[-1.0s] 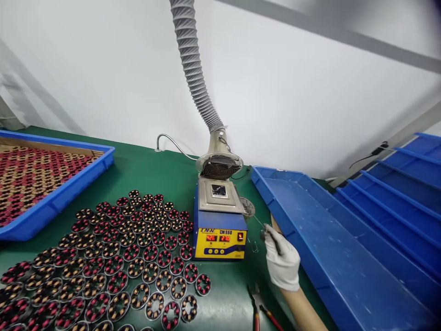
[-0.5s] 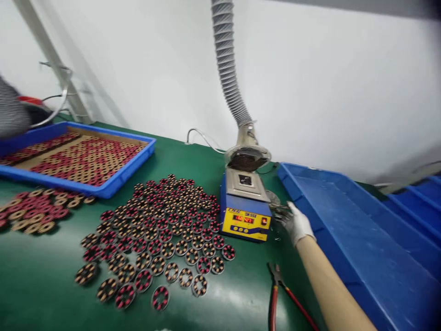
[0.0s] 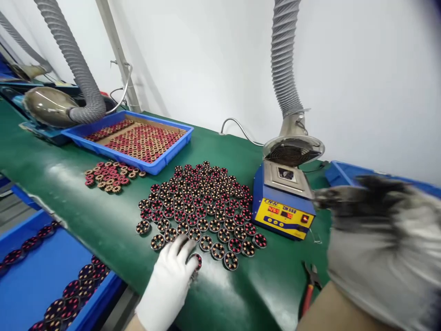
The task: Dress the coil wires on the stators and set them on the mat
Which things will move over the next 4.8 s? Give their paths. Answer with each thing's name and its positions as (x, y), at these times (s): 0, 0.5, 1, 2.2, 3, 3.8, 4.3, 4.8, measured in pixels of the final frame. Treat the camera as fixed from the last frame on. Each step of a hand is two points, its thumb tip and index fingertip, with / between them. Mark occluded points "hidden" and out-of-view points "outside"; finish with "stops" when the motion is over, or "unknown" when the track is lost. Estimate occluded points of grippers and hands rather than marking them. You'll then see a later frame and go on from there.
stator with red coils: (195, 262) (287, 192) (267, 196) (266, 192) (259, 190) (268, 191) (268, 192) (261, 190)
left hand: (188, 266)/(198, 261) (299, 207)/(311, 174) (264, 197)/(287, 181) (256, 183)/(270, 188) (257, 187)/(269, 172) (275, 204)/(281, 176) (269, 194)/(273, 185) (262, 197)/(272, 172)
right hand: (403, 198)/(400, 170) (335, 203)/(315, 173) (290, 206)/(284, 180) (281, 192)/(269, 174) (277, 189)/(265, 177) (291, 184)/(268, 174) (300, 185)/(271, 180) (288, 189)/(272, 174)

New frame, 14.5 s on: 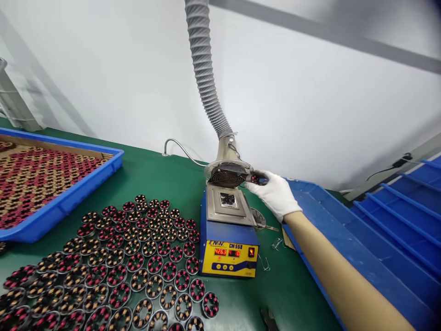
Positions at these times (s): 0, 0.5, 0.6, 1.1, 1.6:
stator with red coils: (258, 179) (243, 270) (217, 307) hidden hidden
right hand: (247, 183)/(249, 174) (264, 272)/(247, 255) outside/(235, 281) unknown

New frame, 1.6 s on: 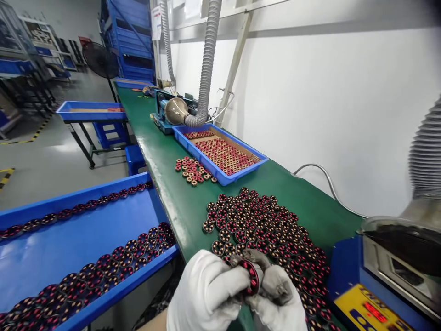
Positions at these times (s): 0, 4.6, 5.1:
stator with red coils: (248, 277) outside outside
left hand: (249, 311)/(249, 278) outside (86, 218)/(76, 211)
right hand: (246, 303)/(268, 299) (146, 260)/(137, 255) unknown

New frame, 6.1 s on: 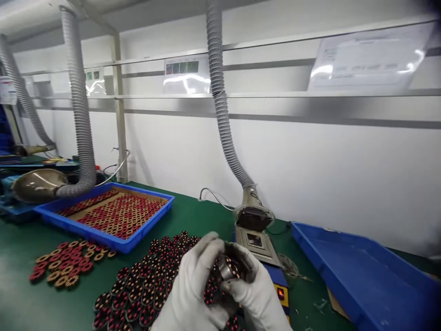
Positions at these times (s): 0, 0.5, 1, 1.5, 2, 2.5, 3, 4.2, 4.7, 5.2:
stator with copper coils: (230, 268) (232, 280) (230, 284) (229, 280) (229, 293) (225, 280) (231, 303) (220, 261) (212, 263) (216, 260)
left hand: (209, 290)/(219, 250) (217, 291)/(229, 268) (231, 290)/(230, 272) (224, 283)/(225, 269) (224, 299)/(228, 276) (214, 280)/(225, 278) (234, 295)/(231, 282) (206, 260)/(208, 247) (194, 245)/(200, 243) (202, 258)/(208, 248)
right hand: (219, 286)/(226, 249) (240, 302)/(234, 269) (242, 272)/(240, 273) (249, 264)/(247, 263) (241, 303)/(238, 282) (269, 255)/(266, 253) (242, 305)/(243, 293) (227, 265)/(221, 250) (217, 264)/(211, 249) (213, 260)/(212, 246)

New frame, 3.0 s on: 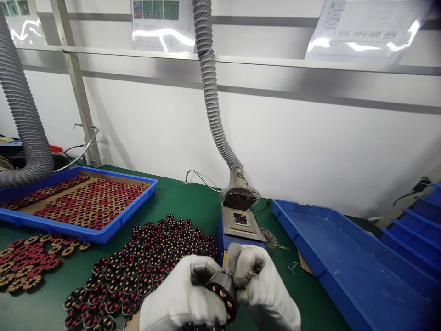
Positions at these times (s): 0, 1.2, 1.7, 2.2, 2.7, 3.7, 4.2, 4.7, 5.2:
stator with copper coils: (221, 293) (208, 248) (199, 252) (203, 247) (212, 248) (208, 254) (209, 251) (211, 255) (201, 258)
left hand: (226, 291)/(222, 272) (192, 252)/(194, 237) (177, 236)/(184, 233) (187, 249)/(195, 238) (201, 269)/(206, 236) (186, 258)/(196, 251) (193, 254)/(194, 226) (194, 242)/(192, 225) (190, 244)/(188, 228)
right hand: (236, 305)/(236, 286) (217, 256)/(209, 237) (206, 258)/(198, 238) (201, 251)/(199, 234) (223, 243)/(210, 236) (216, 256)/(206, 240) (195, 261)/(216, 246) (201, 262)/(216, 259) (195, 268)/(203, 265)

